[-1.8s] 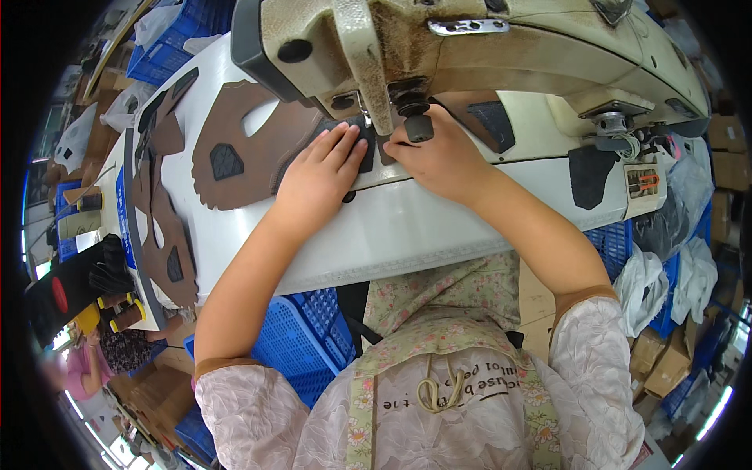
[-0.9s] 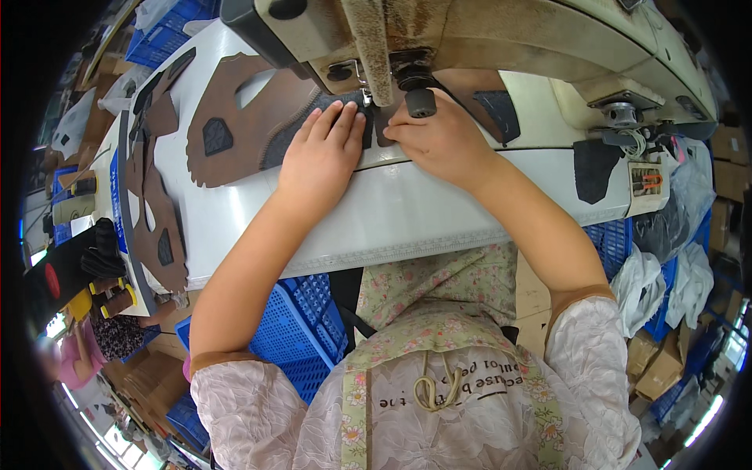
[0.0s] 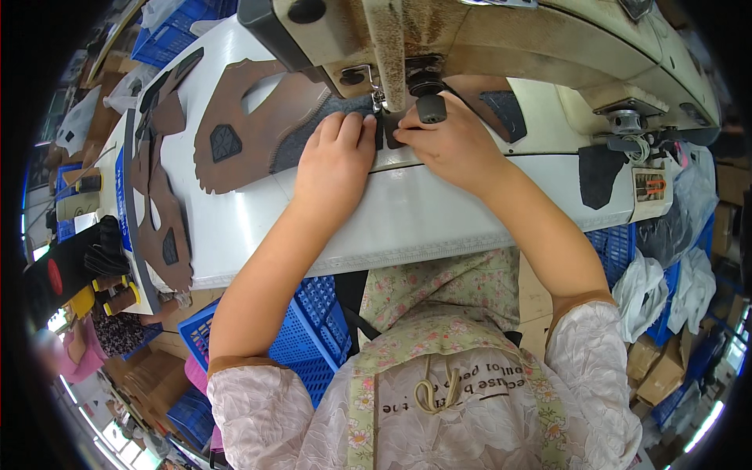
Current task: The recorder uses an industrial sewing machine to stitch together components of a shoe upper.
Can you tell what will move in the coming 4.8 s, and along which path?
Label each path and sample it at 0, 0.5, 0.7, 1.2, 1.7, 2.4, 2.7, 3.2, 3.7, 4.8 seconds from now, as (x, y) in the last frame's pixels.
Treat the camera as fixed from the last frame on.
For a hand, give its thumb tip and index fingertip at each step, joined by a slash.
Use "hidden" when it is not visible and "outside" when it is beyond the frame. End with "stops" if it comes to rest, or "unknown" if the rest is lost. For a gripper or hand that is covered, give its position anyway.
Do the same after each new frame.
brown leather shoe upper with black patches: (294, 113) (296, 115) (296, 113) (293, 111) (289, 105) (292, 98) (290, 95) (290, 94) (291, 85) (276, 90)
left hand: (355, 151)/(371, 116) (358, 155)/(366, 130) (353, 157)/(371, 131) (359, 150)/(371, 122) (367, 133)/(373, 115) (358, 137)/(367, 127) (360, 130)/(368, 121) (363, 133)/(367, 120) (365, 120)/(369, 109) (363, 110)/(366, 102)
right hand: (415, 144)/(401, 137) (414, 143)/(402, 137) (413, 145)/(403, 136) (413, 137)/(400, 129) (415, 135)/(405, 128) (412, 130)/(402, 124) (407, 125)/(398, 121) (412, 125)/(397, 117) (407, 119)/(394, 114) (416, 115)/(404, 109)

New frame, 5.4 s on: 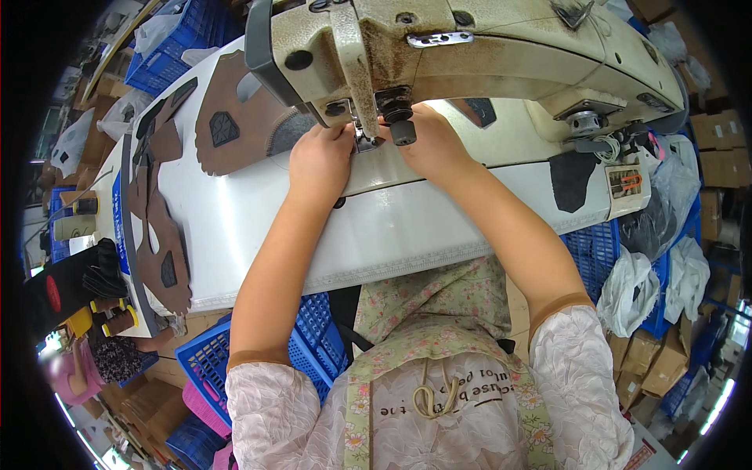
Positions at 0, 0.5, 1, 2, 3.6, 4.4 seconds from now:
brown leather shoe upper with black patches: (268, 117) (266, 116) (254, 124) (262, 121) (269, 156) (240, 150)
left hand: (348, 137)/(347, 134) (345, 135)/(346, 131) (328, 139)/(345, 123) (330, 140)/(344, 123) (368, 148)/(364, 130) (298, 137)/(286, 117)
right hand: (396, 140)/(391, 140) (394, 138)/(386, 135) (690, 130)/(698, 121) (667, 115)/(660, 117) (298, 165)/(341, 83) (337, 146)/(345, 124)

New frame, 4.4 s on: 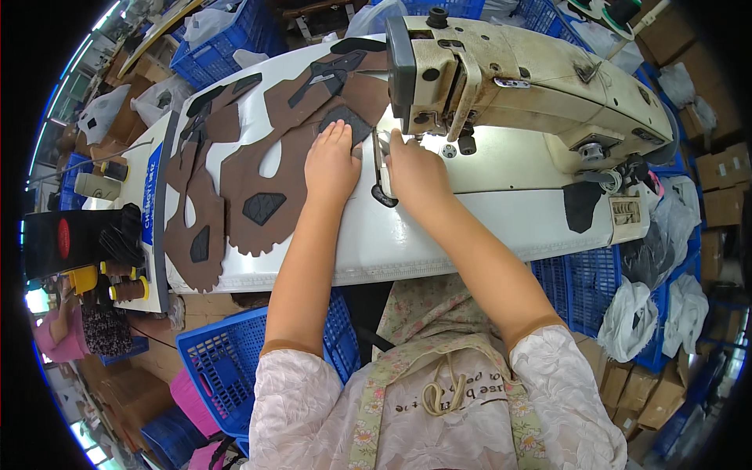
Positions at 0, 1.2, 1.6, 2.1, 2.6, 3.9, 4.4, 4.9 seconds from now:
brown leather shoe upper with black patches: (298, 147) (275, 150) (265, 164) (249, 179) (247, 175) (469, 306) (467, 279) (448, 282)
black fabric heel piece: hidden (646, 168) (646, 168) (661, 163) (673, 159) (510, 257) (520, 220) (446, 192)
left hand: (354, 146)/(346, 126) (344, 143)/(337, 126) (332, 146)/(327, 132) (327, 154)/(315, 149) (301, 145)/(300, 138) (384, 258)/(360, 219) (418, 203)/(407, 184) (411, 194)/(409, 173)
right hand: (391, 158)/(399, 141) (619, 213)/(619, 202) (638, 200)/(636, 189) (612, 150)/(626, 149) (658, 153)/(672, 169) (514, 259)/(502, 254) (524, 248)/(526, 248) (447, 201)/(453, 188)

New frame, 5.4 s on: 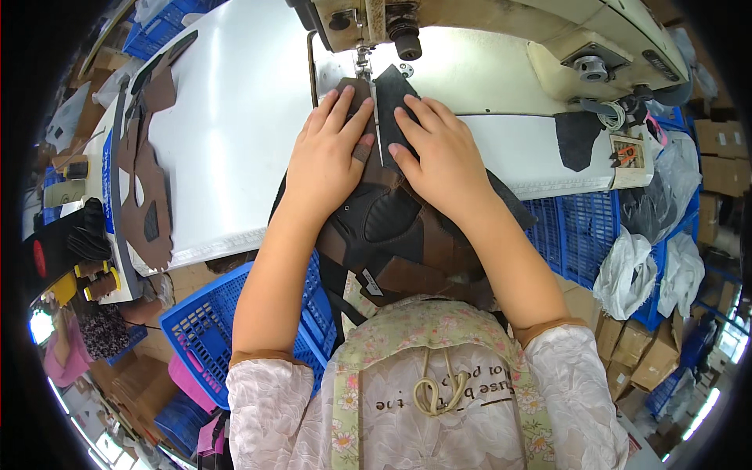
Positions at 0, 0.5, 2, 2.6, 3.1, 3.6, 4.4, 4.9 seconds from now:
brown leather shoe upper with black patches: (402, 229) (400, 229) (396, 205) stops
black fabric heel piece: (395, 112) (389, 112) (388, 92) (396, 119) (399, 120) (399, 120) (388, 103) (389, 95)
right hand: (397, 149)/(402, 115) (393, 152)/(400, 114) (388, 134)/(389, 103) (395, 84)/(386, 65) (397, 82)/(383, 58) (399, 81)/(382, 58) (396, 109)/(390, 82) (390, 140)/(385, 114)

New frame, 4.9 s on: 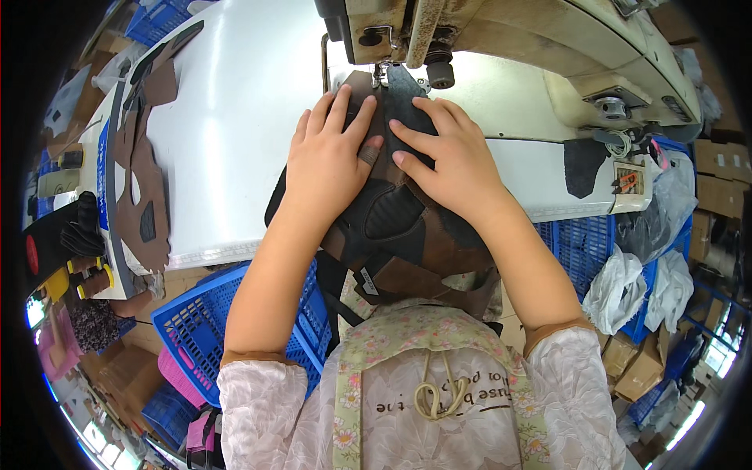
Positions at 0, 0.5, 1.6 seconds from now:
brown leather shoe upper with black patches: (405, 219) (401, 216) (399, 192)
left hand: (372, 138)/(369, 100) (362, 146)/(352, 106) (363, 115)/(353, 79)
right hand: (400, 157)/(397, 128) (395, 175)/(401, 150) (397, 148)/(397, 134)

